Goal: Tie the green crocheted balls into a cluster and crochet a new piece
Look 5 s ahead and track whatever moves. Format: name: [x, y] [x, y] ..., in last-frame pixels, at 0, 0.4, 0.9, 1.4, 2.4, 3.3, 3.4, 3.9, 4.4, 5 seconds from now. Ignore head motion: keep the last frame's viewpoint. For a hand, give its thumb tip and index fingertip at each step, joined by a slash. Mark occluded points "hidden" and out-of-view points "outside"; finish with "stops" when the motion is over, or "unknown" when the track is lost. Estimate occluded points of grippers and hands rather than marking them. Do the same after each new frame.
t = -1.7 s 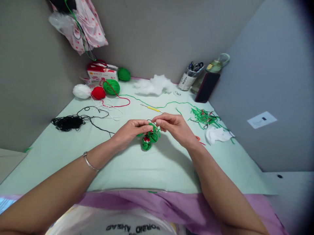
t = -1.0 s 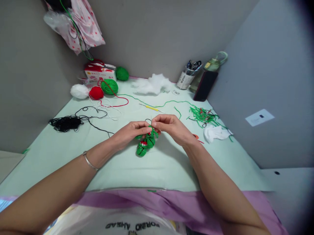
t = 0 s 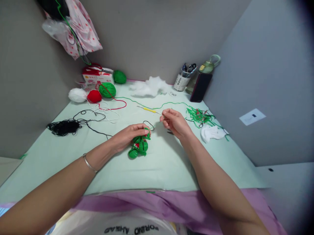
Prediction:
small cluster of green crocheted balls: [139, 146] [138, 144] [138, 144] [138, 144] [138, 147] [137, 146] [137, 146] [138, 143] [140, 133] [153, 125]
orange thread snips: [171, 133] [171, 133] [182, 138] [157, 139] hidden [160, 135] stops
thin metal needle: [160, 114] [159, 117] [156, 120] [156, 120] [156, 120] [156, 120] [156, 120] [156, 120] hidden hidden
left hand: [150, 132]/[150, 135] [148, 127]/[148, 132] [145, 122]/[147, 127] [146, 123]/[146, 127] [146, 123]/[148, 128] [145, 124]/[147, 126] [144, 130]/[147, 128] [141, 134]/[140, 133] [143, 127]/[140, 124] [144, 122]/[144, 115]
right hand: [162, 111]/[164, 115] [163, 117]/[163, 119] [174, 135]/[174, 134] [153, 134]/[143, 131] [147, 132]/[155, 140] [189, 103]/[188, 104] [199, 103]/[202, 96] [147, 138]/[142, 133] [148, 125]/[150, 126] [157, 117]/[158, 118]

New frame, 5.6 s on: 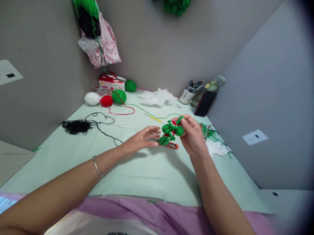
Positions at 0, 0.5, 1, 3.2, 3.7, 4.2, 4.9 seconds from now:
small cluster of green crocheted balls: [170, 132] [162, 135] [165, 131] outside hidden hidden hidden
left hand: [160, 144]/[162, 130] [161, 142]/[165, 137] [154, 127]/[154, 123] outside unknown
right hand: [181, 118]/[180, 120] [176, 121]/[177, 124] [168, 126]/[169, 127] unknown

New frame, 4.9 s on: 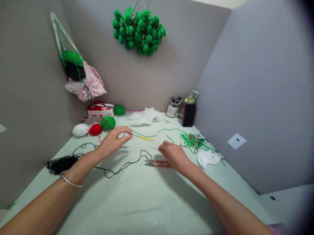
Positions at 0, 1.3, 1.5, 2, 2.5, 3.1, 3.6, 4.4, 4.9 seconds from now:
left hand: [133, 136]/[132, 137] [127, 124]/[129, 119] [115, 101]/[116, 99] [106, 82]/[103, 78] unknown
right hand: [164, 151]/[163, 156] [147, 147]/[145, 150] [146, 151]/[144, 152] [145, 156]/[141, 159] [145, 159]/[140, 164] [145, 159]/[140, 164] [145, 159]/[141, 163] [145, 158]/[141, 163] [147, 153]/[143, 155]

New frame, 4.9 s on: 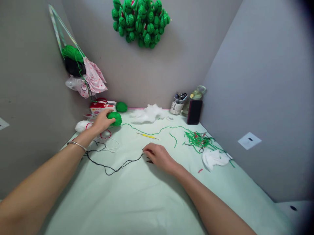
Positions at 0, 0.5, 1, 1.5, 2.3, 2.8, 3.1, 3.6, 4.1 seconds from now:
large green yarn ball: [114, 119] [91, 93] [98, 76] [93, 105] [157, 140] [157, 141] [158, 142] [147, 147] [98, 122]
loose black yarn bundle: [66, 160] [66, 160] [66, 160] [66, 160] [66, 160] [56, 160] stops
left hand: [115, 120]/[116, 112] [94, 100]/[96, 95] [103, 83]/[107, 83] [100, 106]/[99, 106] [127, 162]/[129, 146] [108, 144]/[109, 140] [109, 137]/[107, 133] [150, 151]/[147, 136] [96, 120]/[106, 118]
right hand: [148, 151]/[144, 153] [150, 147]/[147, 145] [101, 157]/[97, 156] [157, 141]/[154, 144] [155, 138]/[156, 132] [155, 139]/[158, 132] [154, 140]/[158, 133] [151, 142]/[150, 135] [170, 134]/[168, 128]

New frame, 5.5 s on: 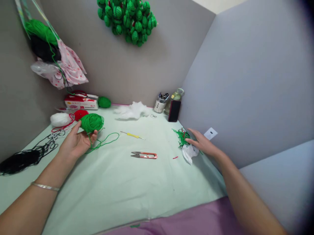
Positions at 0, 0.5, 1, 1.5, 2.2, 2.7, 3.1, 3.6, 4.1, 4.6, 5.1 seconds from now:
large green yarn ball: [92, 123] [92, 122] [93, 123] [95, 124] [96, 125] [98, 126] [97, 126] [98, 126] stops
white tissue: [190, 152] [197, 144] [168, 166] [154, 137] [179, 116] [161, 121] stops
pile of green yarn scraps: [183, 136] [183, 136] [183, 136] [183, 136] [183, 136] [186, 144] [182, 145] [184, 140] [180, 146] [184, 139] [181, 143]
left hand: [82, 121]/[94, 121] [83, 122]/[94, 122] [85, 122]/[94, 123] [87, 124]/[96, 124] [88, 125]/[97, 125] [89, 125]/[97, 126] [89, 124]/[97, 124] [90, 125]/[99, 125] stops
right hand: [186, 139]/[186, 131] [199, 148]/[200, 150] [176, 163]/[173, 164] [161, 137]/[157, 135] [182, 116]/[181, 116] [179, 131]/[176, 130] [179, 146]/[179, 142] [187, 125]/[186, 131] [179, 146]/[179, 143] [187, 127]/[188, 135] [181, 142]/[179, 139]

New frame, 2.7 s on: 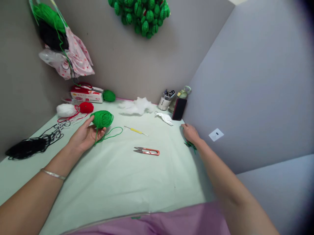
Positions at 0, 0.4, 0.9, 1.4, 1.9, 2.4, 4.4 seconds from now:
large green yarn ball: [103, 119] [101, 119] [103, 120] [104, 120] [104, 119] [104, 121] [119, 123]
left hand: [94, 118]/[102, 119] [94, 117]/[102, 118] [95, 118]/[103, 119] [96, 119]/[104, 120] [96, 119]/[104, 120] [96, 118]/[105, 119] [110, 120]/[119, 123]
right hand: [183, 130]/[179, 128] [182, 145]/[182, 141] [192, 124]/[190, 130] [182, 145]/[182, 142] [192, 126]/[192, 135] [184, 141]/[182, 138] [163, 219]/[165, 234]

